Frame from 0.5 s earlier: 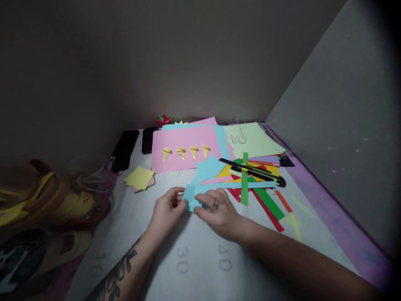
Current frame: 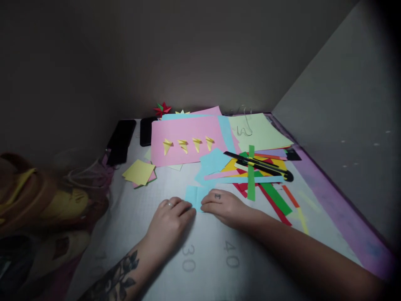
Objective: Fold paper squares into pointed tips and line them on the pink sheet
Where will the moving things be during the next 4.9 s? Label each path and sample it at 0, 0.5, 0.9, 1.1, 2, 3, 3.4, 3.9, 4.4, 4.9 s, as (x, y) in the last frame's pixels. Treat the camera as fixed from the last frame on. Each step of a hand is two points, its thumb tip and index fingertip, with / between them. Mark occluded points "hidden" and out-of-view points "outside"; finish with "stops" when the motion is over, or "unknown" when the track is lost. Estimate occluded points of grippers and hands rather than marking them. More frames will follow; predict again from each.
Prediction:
light blue paper square: (197, 197) (196, 200) (196, 201) (195, 201) (194, 200) (196, 199) (191, 204) (192, 202) stops
left hand: (187, 216)/(196, 212) (190, 226)/(200, 219) (191, 227)/(199, 220) (191, 227)/(199, 222) (190, 228)/(203, 214) (185, 226)/(197, 210) (180, 218)/(190, 212) (189, 211)/(188, 218) (189, 206)/(187, 213) (188, 205)/(187, 212)
right hand: (208, 206)/(200, 213) (205, 202)/(205, 210) (203, 201)/(203, 204) (203, 200)/(203, 203) (202, 199)/(202, 202) (209, 209)/(199, 211) (205, 209)/(193, 209) (209, 213)/(198, 219) stops

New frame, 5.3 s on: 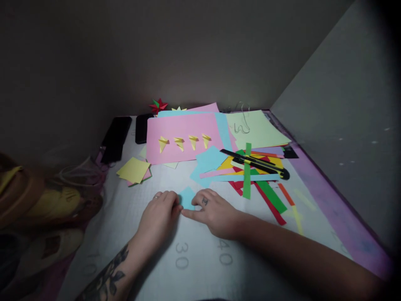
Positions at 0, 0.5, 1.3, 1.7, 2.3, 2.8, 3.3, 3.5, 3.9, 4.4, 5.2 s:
light blue paper square: (187, 199) (187, 200) (187, 207) (196, 215) (187, 195) (190, 194) stops
left hand: (176, 205)/(177, 208) (175, 206)/(177, 209) (180, 209)/(183, 210) (186, 211)/(184, 208) (183, 207)/(188, 201) (181, 214)/(193, 209) (186, 213)/(190, 213) (186, 205)/(187, 210) (187, 203)/(187, 208) (186, 203)/(186, 209) (181, 213)/(191, 207)
right hand: (200, 213)/(182, 212) (211, 207)/(198, 210) (200, 210)/(187, 204) (196, 208)/(200, 210) (195, 210)/(180, 204) (198, 205)/(187, 205) (198, 195)/(197, 202) (198, 195)/(196, 201) (197, 195)/(197, 199) (198, 193)/(198, 196) (205, 186)/(208, 186)

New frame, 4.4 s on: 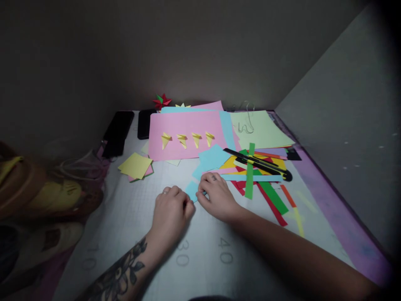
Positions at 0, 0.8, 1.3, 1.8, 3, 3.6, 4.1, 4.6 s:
light blue paper square: (192, 191) (194, 192) (194, 189) (192, 191) (192, 210) (192, 206) (190, 211) (182, 197)
left hand: (187, 201)/(187, 207) (182, 211)/(192, 205) (188, 215)/(197, 200) (183, 206)/(190, 197) (187, 203)/(188, 207) (188, 207)/(192, 207) (184, 207)/(186, 214) (188, 213)/(191, 212)
right hand: (200, 191)/(200, 194) (207, 185)/(210, 185) (207, 185)/(208, 184) (197, 201)/(190, 193) (197, 201)/(190, 201) (196, 205)/(194, 210) (196, 207)/(194, 215) (201, 202)/(190, 202)

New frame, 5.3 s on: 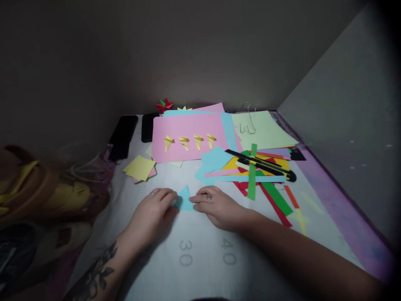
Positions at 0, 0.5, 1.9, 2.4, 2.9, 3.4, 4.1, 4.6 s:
left hand: (172, 207)/(179, 200) (176, 206)/(183, 190) (183, 195)/(183, 198) (184, 196)/(184, 198) (184, 195)/(183, 198) (185, 195)/(183, 198) (185, 195)/(184, 198) (183, 194)/(181, 195)

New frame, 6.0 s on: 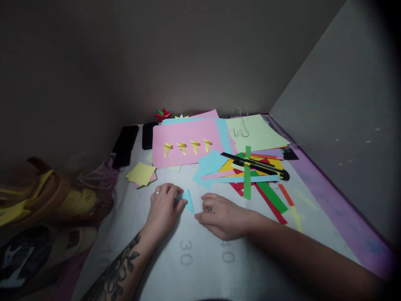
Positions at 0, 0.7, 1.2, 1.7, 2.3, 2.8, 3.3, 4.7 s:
light blue paper square: (187, 201) (189, 196) (187, 203) (189, 209) (188, 205) (187, 203) (186, 200) (188, 198)
left hand: (181, 199)/(181, 194) (185, 203)/(182, 207) (187, 205)/(187, 208) (178, 212)/(186, 215) (181, 207)/(184, 208) (188, 205)/(182, 208) (188, 204)/(181, 206) (180, 199)/(179, 190)
right hand: (204, 221)/(201, 224) (197, 200)/(196, 199) (198, 200)/(194, 200) (201, 205)/(198, 204) (199, 207)/(197, 210) (196, 202)/(197, 204) (196, 201)/(195, 204) (193, 204)/(193, 200)

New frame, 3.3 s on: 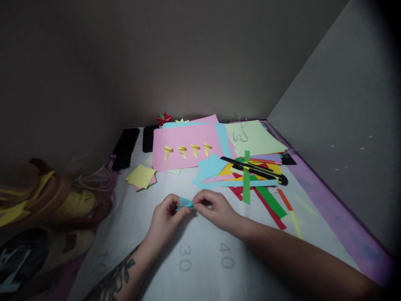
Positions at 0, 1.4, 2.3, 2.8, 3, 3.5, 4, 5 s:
light blue paper square: (186, 203) (189, 202) (197, 210) (198, 199) (194, 200) (196, 196) (200, 201) (194, 196)
left hand: (188, 208)/(182, 209) (181, 202)/(179, 193) (197, 222)/(190, 216) (187, 209)/(194, 209) (185, 206)/(186, 205) (188, 208)/(190, 209) (191, 209)/(184, 209) (186, 205)/(179, 205)
right hand: (196, 205)/(195, 207) (193, 208)/(194, 203) (193, 212)/(195, 210) (196, 202)/(201, 206) (194, 204)/(201, 208) (195, 202)/(201, 205) (191, 207)/(194, 208) (207, 183)/(210, 187)

